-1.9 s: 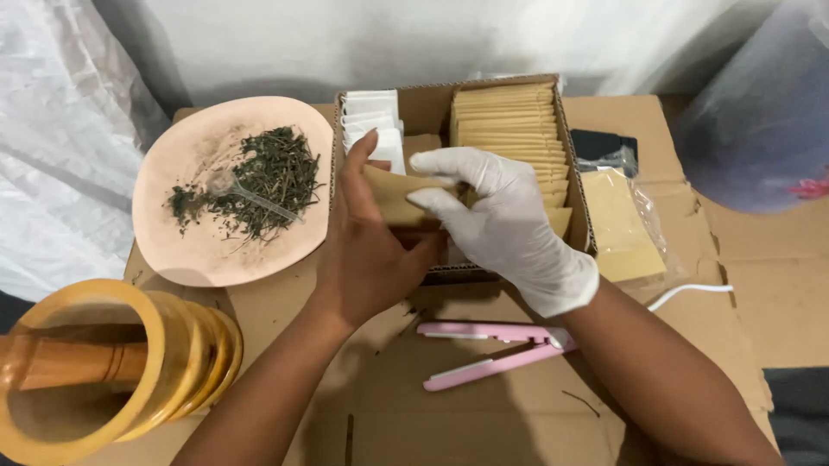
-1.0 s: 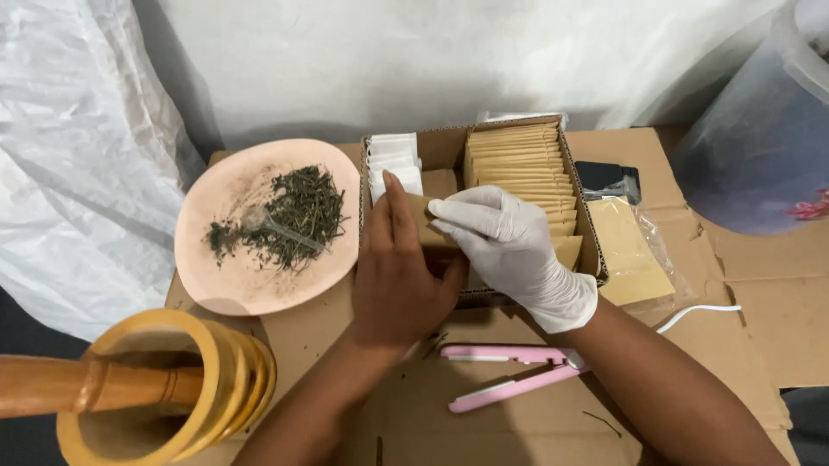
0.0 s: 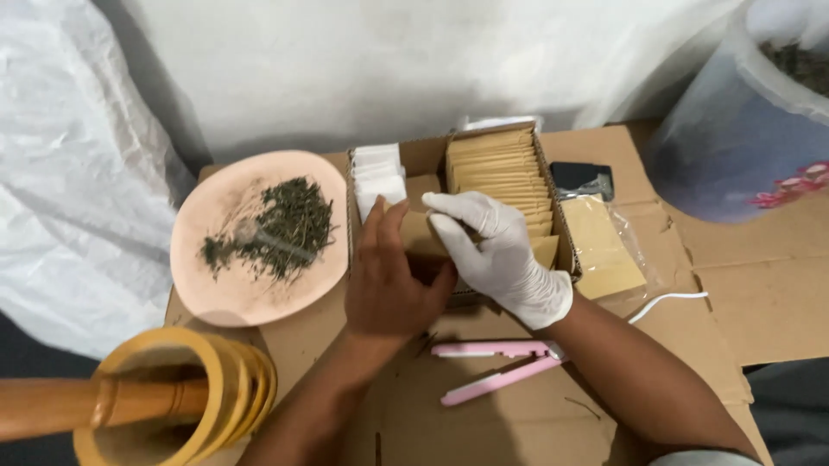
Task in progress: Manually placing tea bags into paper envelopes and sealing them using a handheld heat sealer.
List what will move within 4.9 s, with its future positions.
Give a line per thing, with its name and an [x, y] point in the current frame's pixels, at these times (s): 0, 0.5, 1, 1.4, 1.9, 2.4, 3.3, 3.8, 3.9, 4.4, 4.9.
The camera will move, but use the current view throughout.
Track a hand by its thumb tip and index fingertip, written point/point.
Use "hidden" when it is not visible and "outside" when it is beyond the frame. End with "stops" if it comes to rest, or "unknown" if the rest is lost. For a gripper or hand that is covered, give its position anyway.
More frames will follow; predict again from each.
left hand: [453, 257]/[404, 206] [453, 258]/[404, 206] [429, 247]/[399, 208] [413, 235]/[408, 211] [405, 222]/[407, 217] [403, 223]/[403, 217] [400, 223]/[405, 220] [402, 225]/[404, 219] stops
right hand: [437, 215]/[424, 200] [429, 222]/[422, 203] [437, 218]/[425, 198] [432, 218]/[425, 195] [429, 215]/[422, 198] [423, 219]/[419, 209] [434, 221]/[431, 180] [431, 223]/[428, 182] stops

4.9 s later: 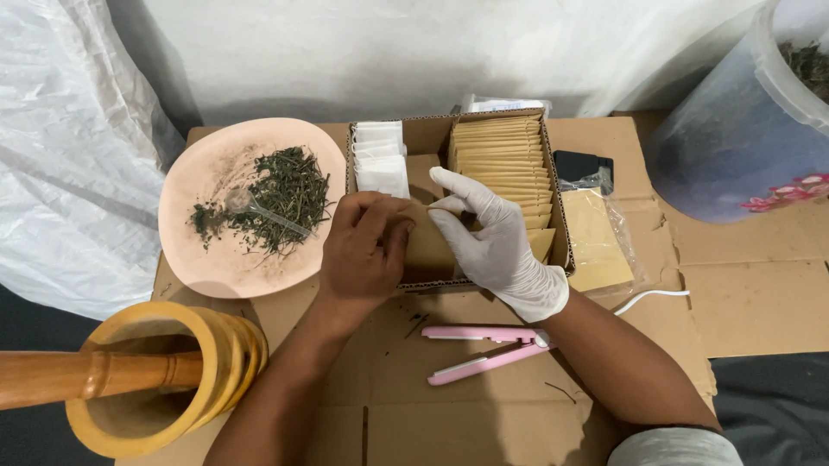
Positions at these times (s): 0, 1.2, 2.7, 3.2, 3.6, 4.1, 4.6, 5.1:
left hand: [406, 216]/[407, 203] [410, 216]/[408, 218] [401, 216]/[409, 223] [402, 216]/[406, 223] [398, 218]/[408, 219] [424, 232]/[385, 172] [402, 220]/[378, 177] [413, 227]/[382, 209]
right hand: [430, 212]/[429, 173] [422, 214]/[417, 207] [421, 218]/[417, 211] [421, 219]/[415, 211] [422, 219]/[417, 209] [427, 211]/[428, 183] [423, 216]/[425, 181] [421, 230]/[419, 186]

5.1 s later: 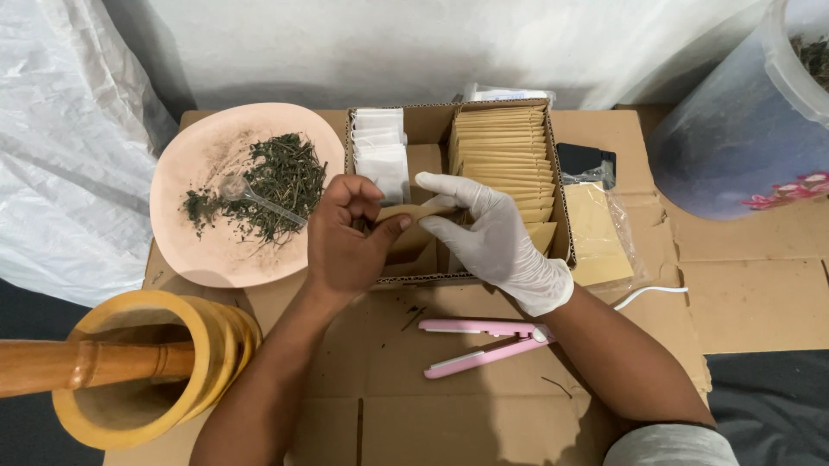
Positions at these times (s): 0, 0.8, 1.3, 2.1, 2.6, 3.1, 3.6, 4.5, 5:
brown paper envelope: [408, 225] [407, 228] [408, 231] [411, 235] [413, 235] [417, 235] [404, 213] [397, 202] [399, 197]
left hand: [413, 217]/[383, 198] [422, 220]/[396, 198] [413, 211]/[411, 207] [408, 209]/[418, 205] [409, 240]/[394, 206] [408, 227]/[399, 208] [394, 207]/[378, 201] [380, 197]/[376, 196] [388, 203]/[377, 213]
right hand: [422, 221]/[421, 174] [405, 224]/[405, 179] [414, 222]/[412, 183] [422, 208]/[426, 177] [423, 213]/[427, 179] [426, 208]/[429, 180] [415, 220]/[423, 182] [413, 221]/[419, 181] [412, 219]/[416, 189]

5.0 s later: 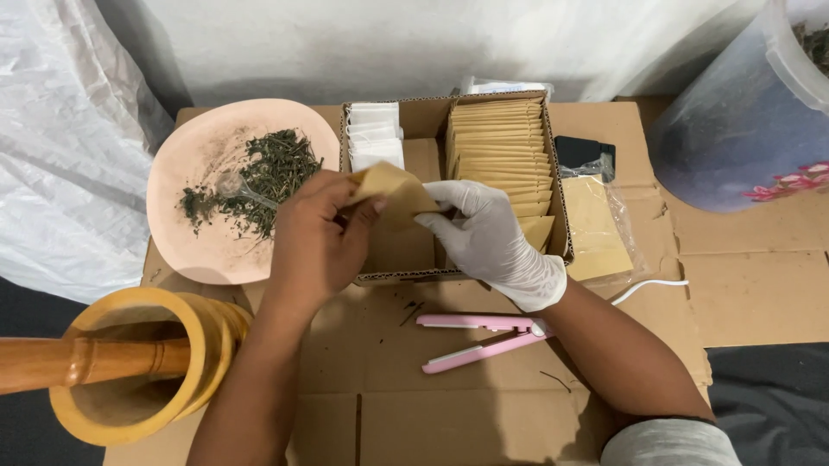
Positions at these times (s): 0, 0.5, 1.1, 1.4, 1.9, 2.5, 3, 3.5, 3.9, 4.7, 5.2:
brown paper envelope: [394, 193] [396, 203] [400, 225] [399, 217] [412, 196] [416, 210] [416, 201] [416, 201] [422, 191] [433, 196] [427, 209]
left hand: [383, 199]/[371, 209] [384, 203]/[375, 213] [396, 235]/[397, 224] [390, 238]/[386, 223] [410, 236]/[375, 132] [411, 239]/[406, 152] [407, 239]/[392, 149] [406, 238]/[392, 148] [400, 231]/[373, 136] [411, 238]/[401, 153] [411, 243]/[396, 154]
right hand: [408, 215]/[411, 184] [413, 214]/[415, 168] [416, 215]/[394, 203] [409, 221]/[399, 212] [440, 188]/[453, 197] [412, 213]/[439, 227] [413, 202]/[412, 183] [414, 207]/[412, 188] [432, 193]/[430, 178] [449, 225]/[439, 196] [429, 229]/[417, 182]

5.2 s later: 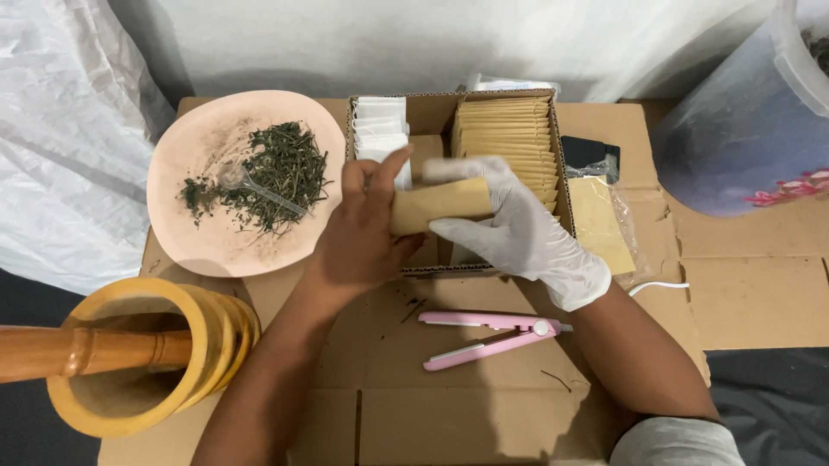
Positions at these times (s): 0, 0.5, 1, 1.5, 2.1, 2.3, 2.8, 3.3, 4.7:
left hand: [417, 239]/[406, 148] [414, 231]/[412, 159] [412, 228]/[409, 160] [412, 231]/[413, 163] [451, 226]/[408, 148] [478, 247]/[431, 148] [461, 232]/[412, 150] [428, 229]/[434, 177] [402, 204]/[408, 204]
right hand: [438, 225]/[427, 177] [442, 223]/[437, 183] [429, 220]/[434, 181] [435, 220]/[437, 177] [426, 222]/[447, 218] [424, 225]/[426, 220] [429, 238]/[430, 197] [425, 244]/[426, 203] [449, 222]/[433, 168]

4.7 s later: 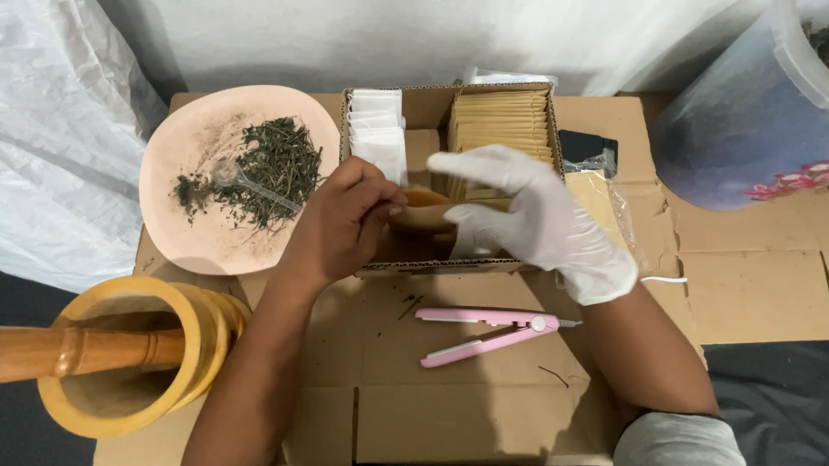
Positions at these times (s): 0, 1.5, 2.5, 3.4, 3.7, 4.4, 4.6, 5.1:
white tea bag: [469, 242] [495, 184] [437, 191] [443, 194] [442, 196] [442, 183] [436, 188] [433, 191]
right hand: [443, 217]/[427, 163] [526, 159]/[529, 170] [424, 189]/[427, 176] [460, 192]/[450, 181] [446, 197]/[442, 171] [445, 192]/[441, 139] [429, 203]/[423, 149] [437, 205]/[430, 149]

